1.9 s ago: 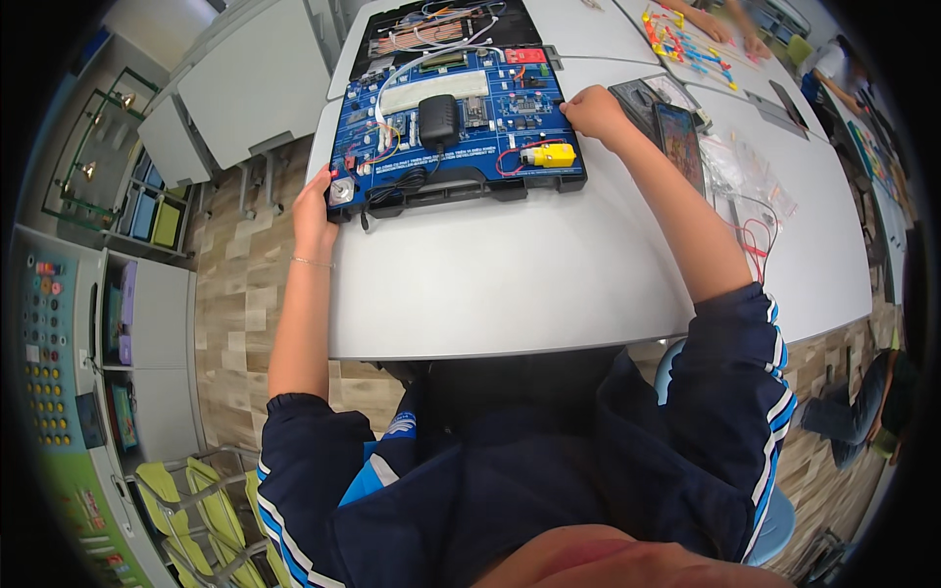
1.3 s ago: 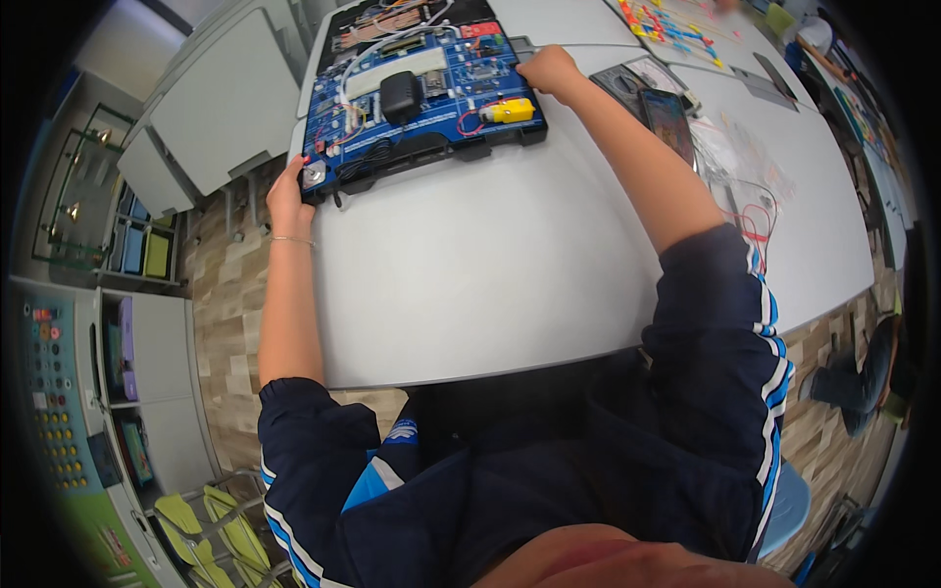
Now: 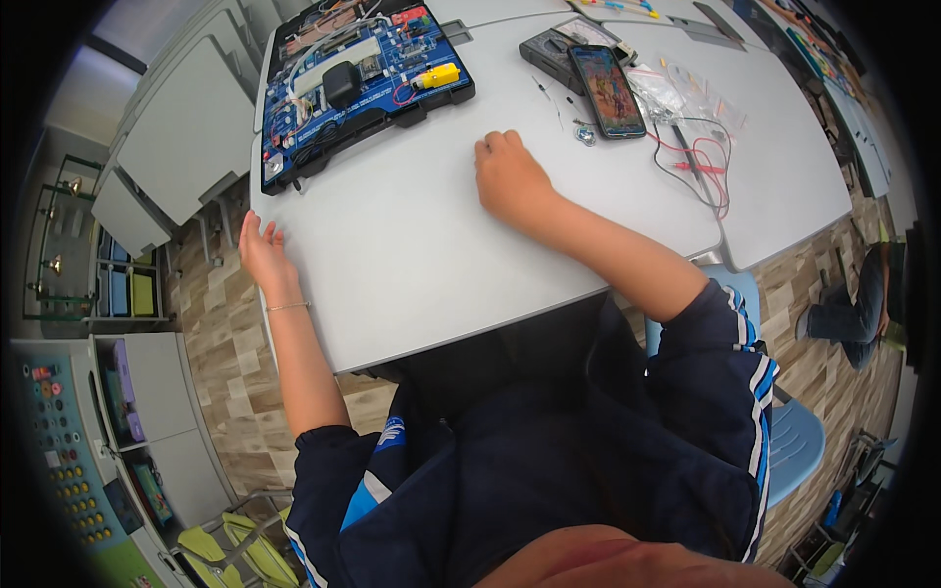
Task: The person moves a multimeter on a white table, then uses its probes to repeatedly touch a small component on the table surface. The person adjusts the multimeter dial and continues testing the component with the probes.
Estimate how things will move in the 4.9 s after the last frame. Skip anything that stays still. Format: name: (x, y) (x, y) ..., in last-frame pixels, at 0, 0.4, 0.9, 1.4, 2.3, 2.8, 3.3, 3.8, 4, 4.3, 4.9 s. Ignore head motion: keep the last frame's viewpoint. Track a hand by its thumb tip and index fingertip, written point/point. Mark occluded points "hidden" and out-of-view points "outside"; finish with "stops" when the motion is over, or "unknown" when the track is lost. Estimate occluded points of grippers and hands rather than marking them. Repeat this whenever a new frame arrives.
black smartphone: (607, 91) (607, 91) (607, 91) (607, 91) (607, 91) (615, 82) (775, 130) (761, 154) (761, 142) (772, 152) (772, 152)
small blue resistor: (487, 146) (466, 157) stops
left hand: (251, 217)/(249, 211) (252, 214)/(252, 209) (253, 211)/(253, 205) (252, 207)/(258, 201) (255, 206)/(259, 201) (257, 204)/(260, 199) (273, 191)/(266, 183) (271, 196)/(263, 189) (275, 197)/(267, 190) (278, 195)/(270, 187) (294, 189)/(290, 181)
right hand: (488, 173)/(487, 161) (499, 135)/(512, 115) (468, 174)/(477, 158) (540, 104)/(539, 103) (503, 141)/(493, 111) (582, 66)/(632, 50) (761, 103)/(795, 106) (747, 133)/(767, 145) (738, 118)/(767, 123) (556, 67)/(546, 45) (531, 105)/(537, 102)

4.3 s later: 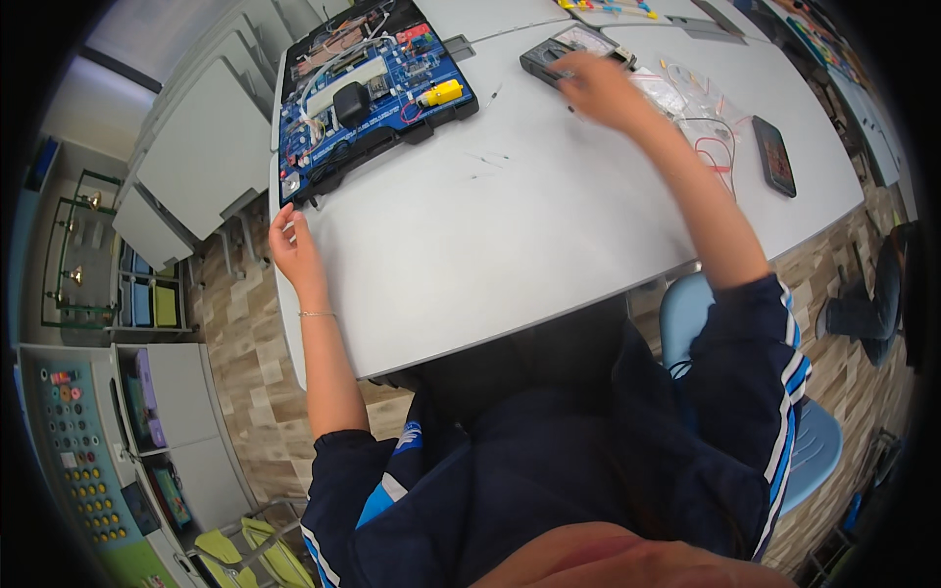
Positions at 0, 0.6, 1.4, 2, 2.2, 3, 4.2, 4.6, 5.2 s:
left hand: (297, 214)/(290, 206) (312, 209)/(309, 201) (306, 213)/(302, 206) (307, 211)/(304, 205) (307, 212)/(303, 205) (308, 212)/(305, 204) (305, 213)/(302, 206) (310, 212)/(308, 203) (317, 215)/(318, 207)
right hand: (560, 84)/(550, 62) (540, 123)/(546, 119) (583, 113)/(583, 111) (594, 136)/(599, 119) (594, 132)/(600, 117) (738, 103)/(733, 107) (686, 100)/(709, 105) (698, 100)/(707, 108) (623, 17)/(636, 29)

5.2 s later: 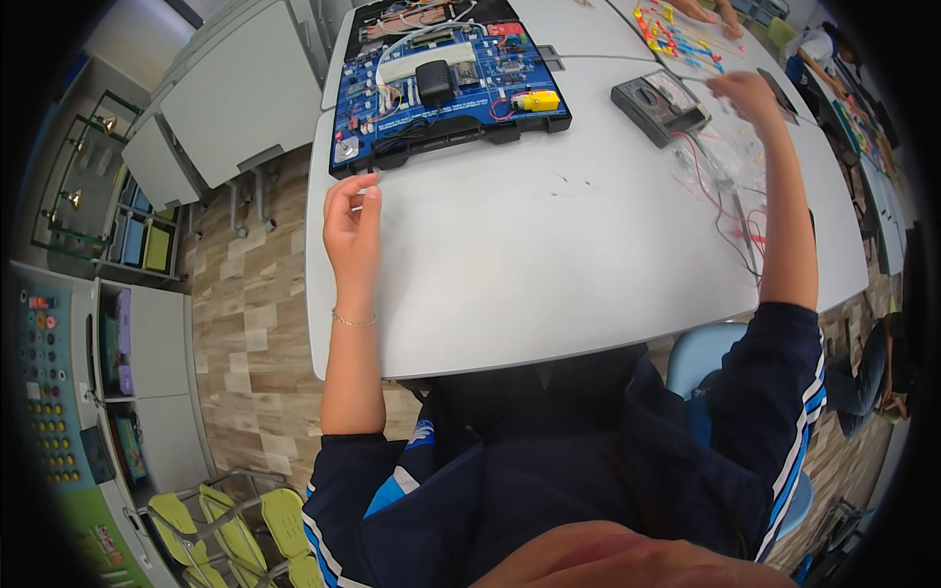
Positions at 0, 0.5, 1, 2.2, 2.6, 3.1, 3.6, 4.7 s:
gray analog multimeter: (659, 106) (659, 106) (659, 106) (659, 106) (659, 106) (661, 110) (659, 107) (445, 159)
left hand: (376, 188)/(376, 179) (381, 189)/(382, 179) (400, 181)/(398, 172) (374, 198)/(390, 189) (379, 195)/(401, 184) (599, 90)/(581, 84) (645, 63)/(634, 86) (396, 179)/(417, 175)
right hand: (709, 78)/(715, 91) outside (682, 103)/(704, 119) outside (508, 1)/outside (679, 127)/(695, 147) (676, 117)/(679, 136) (482, 150)/(496, 149)

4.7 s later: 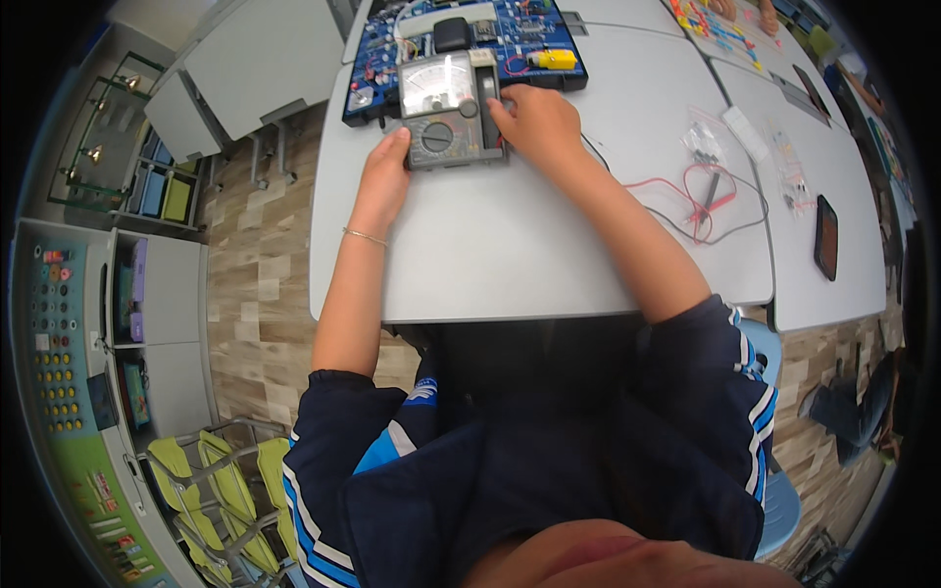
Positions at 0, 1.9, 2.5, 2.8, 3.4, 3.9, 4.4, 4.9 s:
small teal resistor: (576, 141) (576, 141) (576, 141) (576, 141) (576, 141) (576, 141) (535, 239) (533, 239)
left hand: (401, 128)/(424, 126) (410, 133)/(414, 124) (410, 126)/(414, 118) (407, 136)/(394, 117) (565, 278)/(547, 216) (507, 270)/(480, 207) (508, 276)/(487, 217) (485, 275)/(462, 220)
right hand: (489, 104)/(505, 104) (520, 176)/(576, 128) (520, 277)/(535, 211) (524, 275)/(540, 212) (570, 251)/(572, 211) (576, 244)/(575, 208) (541, 282)/(540, 239) (627, 241)/(629, 218)

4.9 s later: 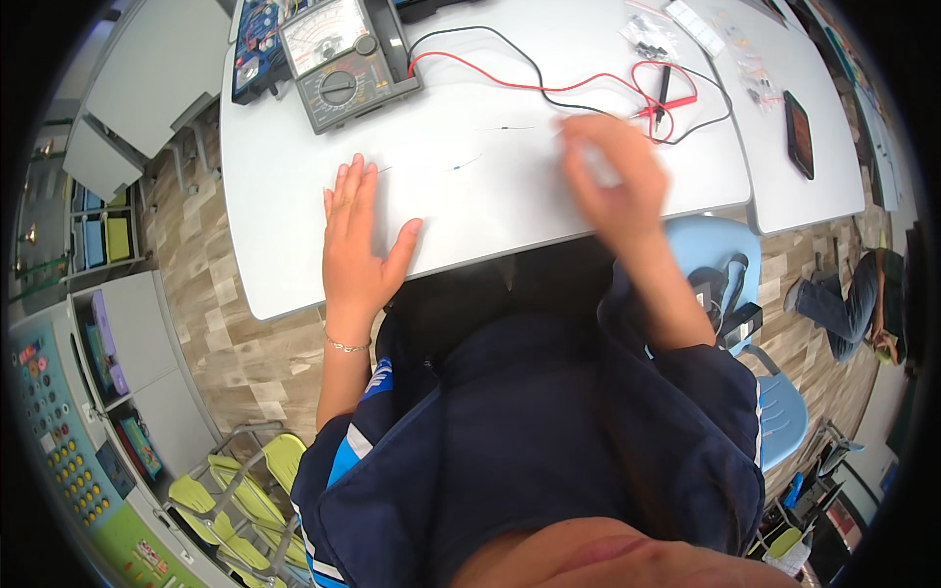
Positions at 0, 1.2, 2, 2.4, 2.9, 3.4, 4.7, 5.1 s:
gray analog multimeter: (347, 62) (347, 62) (347, 62) (347, 62) (347, 62) (377, 47) (399, 51) (387, 61)
red test probe: (666, 106) (737, 93) (638, 75) (565, 74) (565, 64) (513, 74) (538, 47) (657, 130)
black test probe: (662, 93) (735, 82) (631, 64) (554, 64) (553, 55) (501, 67) (527, 39) (639, 110)
left hand: (414, 219)/(374, 166) (323, 101)/(315, 82) (333, 108)/(320, 88) (347, 102)/(350, 83) (356, 99)/(366, 81) (369, 89)/(384, 69) (361, 81)/(383, 61) (457, 195)/(464, 161)
right hand: (569, 148)/(566, 122) (726, 82)/(734, 69) (769, 11)/(756, 16) (526, 82)/(519, 38) (525, 69)/(520, 48) (477, 93)/(441, 54) (502, 54)/(468, 12) (654, 143)/(617, 86)

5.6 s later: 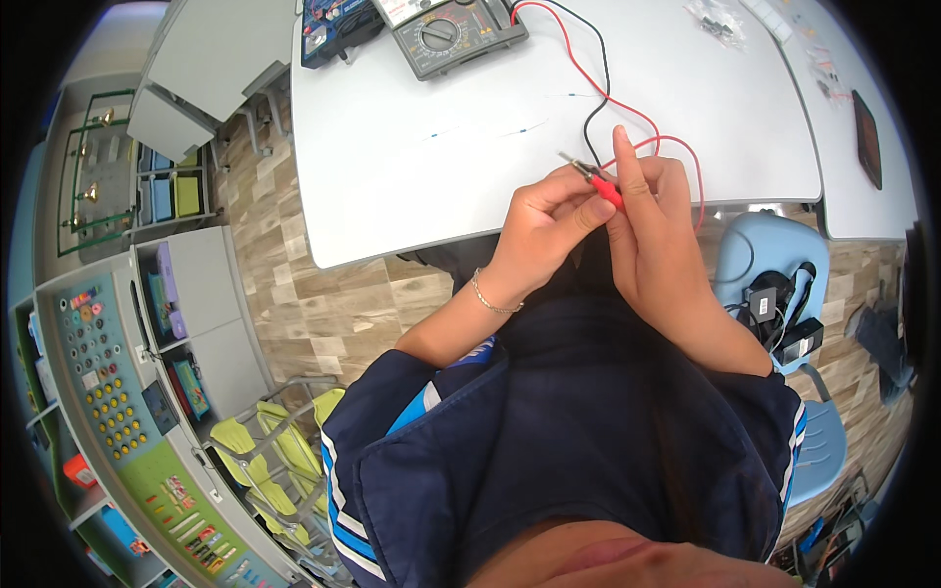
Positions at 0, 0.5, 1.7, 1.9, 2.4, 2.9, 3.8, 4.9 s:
red test probe: (606, 190) (623, 173) (617, 136) (615, 137) stops
black test probe: (588, 173) (569, 172) (551, 131) (551, 128) (553, 128) (552, 129) (555, 129) (560, 130)
left hand: (603, 203)/(613, 194) (562, 169)/(580, 149) (553, 158)/(547, 126) (553, 155)/(545, 123) (554, 161)/(548, 127) (552, 162)/(547, 128) (555, 162)/(549, 130) (563, 163)/(553, 132)
right hand: (611, 208)/(613, 130) (626, 186)/(599, 154) (621, 153)/(624, 138) (617, 154)/(620, 138) (616, 154)/(618, 138) (617, 163)/(618, 147) stops

